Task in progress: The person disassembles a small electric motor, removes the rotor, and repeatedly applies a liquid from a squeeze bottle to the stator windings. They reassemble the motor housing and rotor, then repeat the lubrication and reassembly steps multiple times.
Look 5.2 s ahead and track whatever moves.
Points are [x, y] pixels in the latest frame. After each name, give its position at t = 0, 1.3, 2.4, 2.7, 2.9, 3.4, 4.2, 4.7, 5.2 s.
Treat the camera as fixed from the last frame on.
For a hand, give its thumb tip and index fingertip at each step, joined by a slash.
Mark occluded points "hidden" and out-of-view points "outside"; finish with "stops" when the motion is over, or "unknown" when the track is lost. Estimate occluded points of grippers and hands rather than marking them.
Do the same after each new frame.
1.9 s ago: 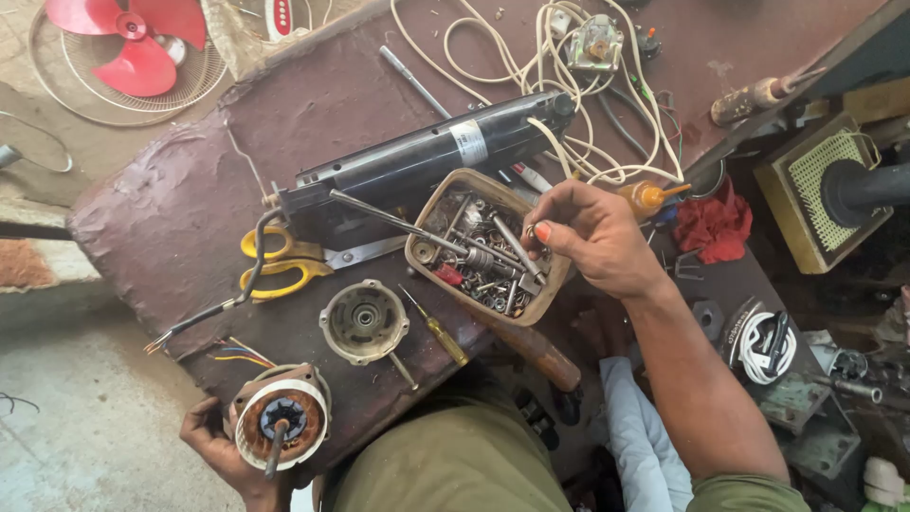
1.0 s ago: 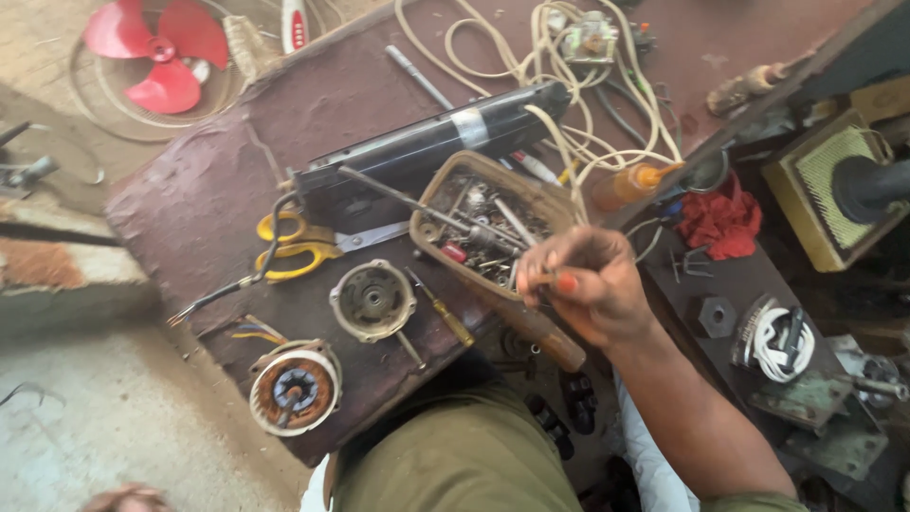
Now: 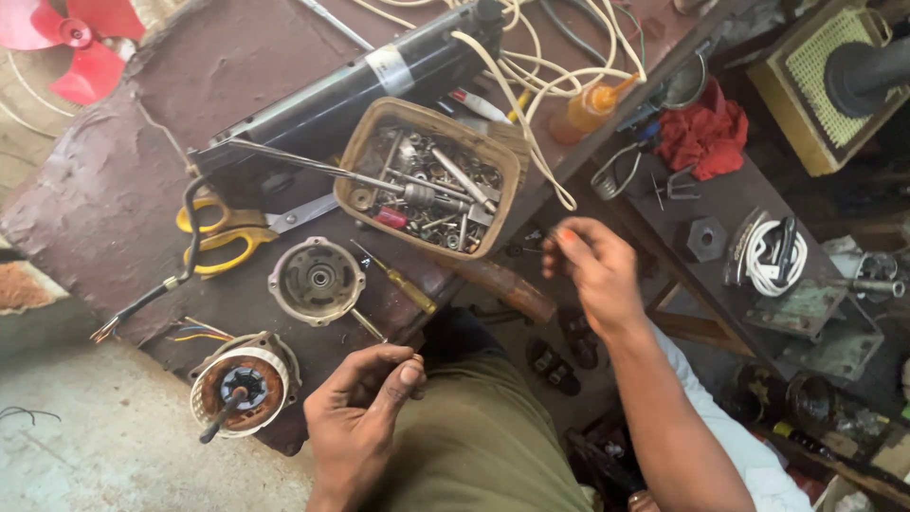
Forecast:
electric motor body with copper windings and shaft: [243, 390] [243, 390] [262, 386] [259, 383] [265, 384] [266, 377] stops
small metal washers: [417, 356] [388, 430] [215, 447] [251, 419] [326, 402] [351, 352] [387, 359] [315, 411] [280, 421]
left hand: [413, 372]/[409, 351] [382, 450]/[341, 425] [229, 434]/[204, 406] [225, 432]/[201, 403] [222, 430]/[193, 405] [188, 436]/[162, 412] [246, 409]/[241, 393] [230, 423]/[220, 416] [228, 430]/[212, 419]
right hand: [564, 232]/[556, 229] [404, 434]/[402, 417] [224, 449]/[205, 436] [264, 424]/[251, 409] [325, 405]/[322, 386] [357, 360]/[358, 342] [386, 371]/[393, 350] [319, 422]/[321, 396] [290, 431]/[285, 405]

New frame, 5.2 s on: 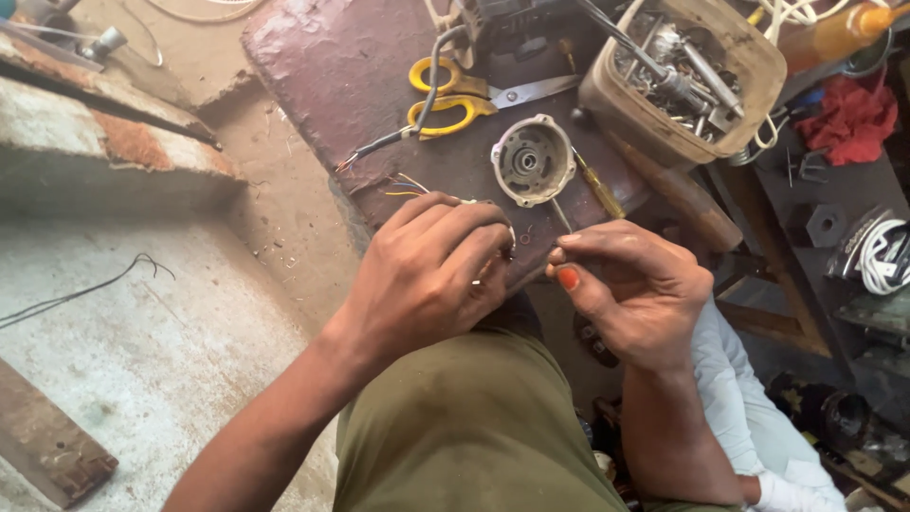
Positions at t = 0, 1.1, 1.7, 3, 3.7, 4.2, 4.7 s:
electric motor body with copper windings and shaft: [476, 242] [476, 242] [476, 242] [476, 242] [476, 242] [457, 244] [457, 241]
round metal motor end cover: [533, 159] [533, 159] [533, 159] [533, 159] [533, 159] [519, 161] [641, 157]
small metal washers: [556, 257] [507, 250] hidden hidden hidden hidden hidden
left hand: [493, 261]/[497, 239] [432, 169]/[427, 152] [415, 172]/[417, 156] [367, 258]/[364, 254] [398, 257]/[394, 246] [392, 251]/[399, 238] [397, 252]/[397, 239]
right hand: [563, 270]/[571, 240] [511, 265]/[518, 237] [495, 268]/[500, 233] [569, 259]/[580, 222] [479, 263]/[472, 232] [550, 168]/[576, 139] [694, 176]/[678, 68]

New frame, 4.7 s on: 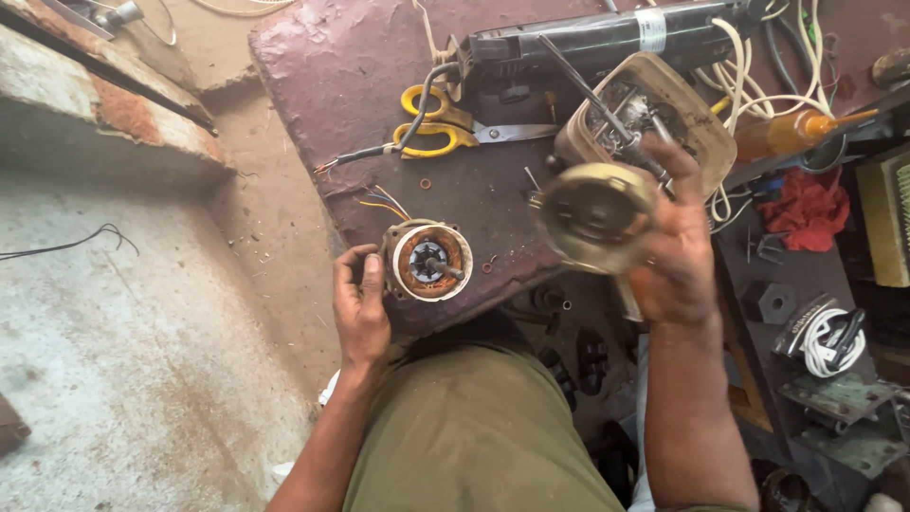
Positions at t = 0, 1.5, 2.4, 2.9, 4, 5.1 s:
electric motor body with copper windings and shaft: [428, 262] [427, 270] [435, 282] [454, 285] [417, 266] [420, 264]
round metal motor end cover: [596, 218] [444, 273] [452, 284] [461, 280] [438, 269] [435, 272]
left hand: [372, 262]/[375, 250] [388, 274]/[382, 255] [429, 259]/[454, 223] [448, 250]/[479, 229] [414, 305]/[405, 222] [427, 305]/[421, 222]
right hand: [634, 243]/[641, 145] [415, 325]/[444, 211] [429, 323]/[467, 218] [430, 313]/[505, 229] [396, 297]/[461, 219] [396, 298]/[464, 222]

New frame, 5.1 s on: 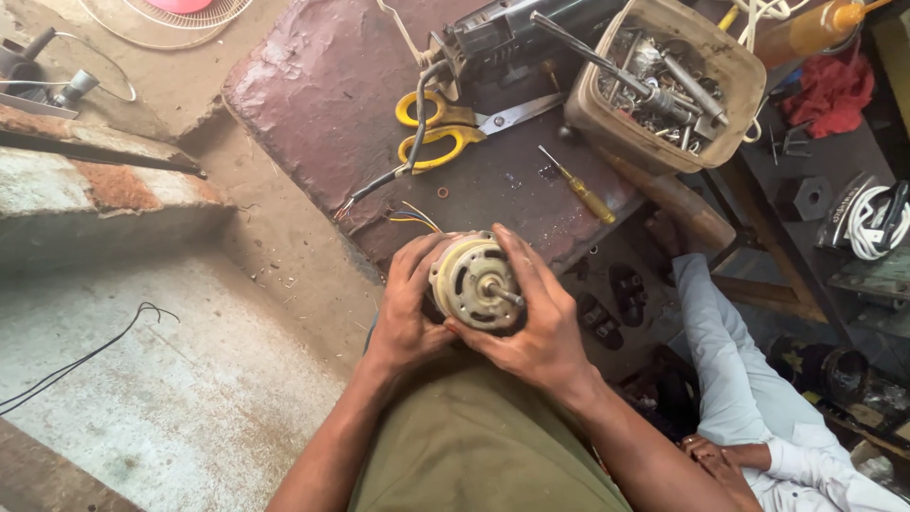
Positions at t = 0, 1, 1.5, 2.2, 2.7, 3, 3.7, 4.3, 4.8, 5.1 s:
electric motor body with copper windings and shaft: [469, 284] [463, 284] [465, 275] [500, 325] [473, 306] [480, 264] stops
round metal motor end cover: [481, 284] [476, 282] [475, 280] [507, 369] [486, 333] [502, 286] stops
left hand: [480, 317]/[452, 238] [456, 317]/[433, 243] [474, 290]/[418, 243] [533, 406]/[435, 273] [520, 360]/[429, 256] [489, 295]/[451, 219] stops
right hand: [453, 323]/[502, 230] [437, 316]/[508, 236] [507, 267]/[491, 246] [539, 406]/[525, 248] [523, 359]/[504, 257] [540, 337]/[532, 326] [536, 319]/[527, 332] [536, 316]/[536, 349] [534, 338]/[533, 336] [542, 308]/[522, 339]

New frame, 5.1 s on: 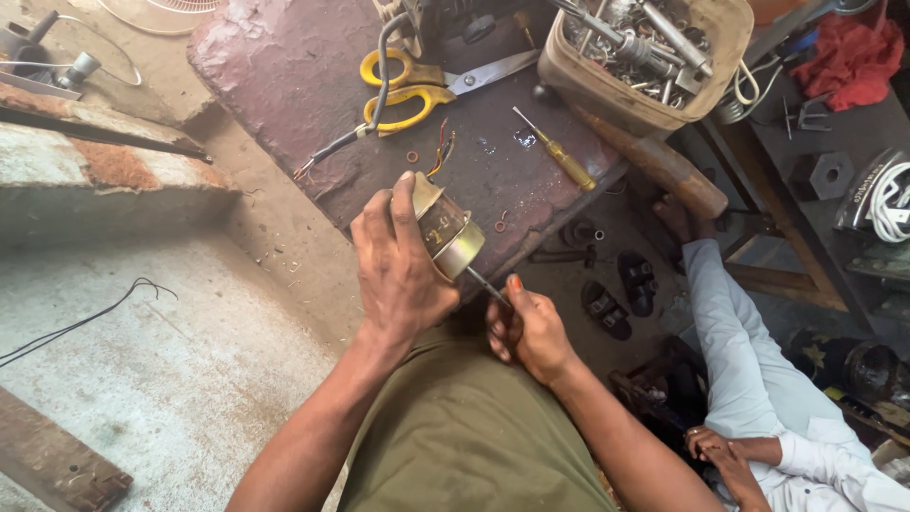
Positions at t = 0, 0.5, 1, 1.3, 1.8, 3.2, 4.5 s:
electric motor body with copper windings and shaft: [444, 228] [446, 226] [446, 226] [442, 228] [427, 260] [462, 236] [450, 233]
round metal motor end cover: [459, 250] [460, 247] [462, 248] [451, 232] [442, 261] [481, 241] [514, 128]
left hand: [449, 256]/[405, 172] [451, 259]/[405, 172] [451, 255]/[406, 168] [468, 257]/[407, 180] [435, 308]/[401, 221] [450, 240]/[451, 216] [449, 273]/[416, 206]
right hand: [517, 280]/[497, 313] [499, 298]/[496, 313] [495, 295]/[492, 312] [453, 304]/[491, 208] [447, 299]/[432, 212] [476, 253]/[474, 192] [527, 210]/[528, 195]

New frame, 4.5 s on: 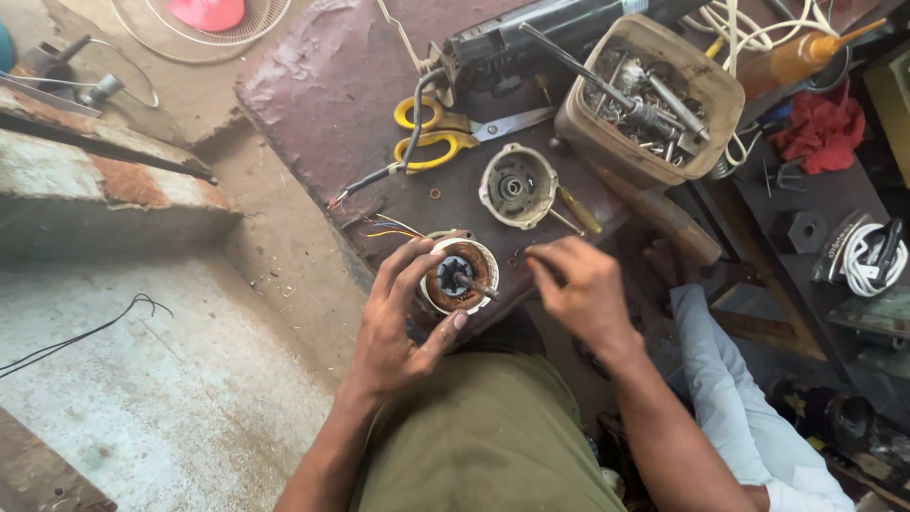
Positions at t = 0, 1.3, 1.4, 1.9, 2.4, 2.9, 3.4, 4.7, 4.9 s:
small brown washer: [435, 193] [435, 193] [435, 193] [451, 214] [472, 242] [504, 283] [473, 276] hidden hidden
left hand: [459, 314]/[435, 252] [482, 285]/[502, 254] [460, 274]/[466, 243] [359, 309]/[352, 292] [379, 304]/[372, 287] [384, 300]/[377, 283] [398, 303]/[395, 279] [474, 309]/[466, 285] [482, 294]/[478, 266]
right hand: [531, 258]/[533, 245] [523, 277]/[531, 270] [513, 255]/[519, 241] [452, 199]/[454, 198] [436, 202]/[447, 196] [524, 305]/[521, 276] [491, 292]/[483, 264] [494, 289]/[483, 249] [535, 286]/[538, 244]

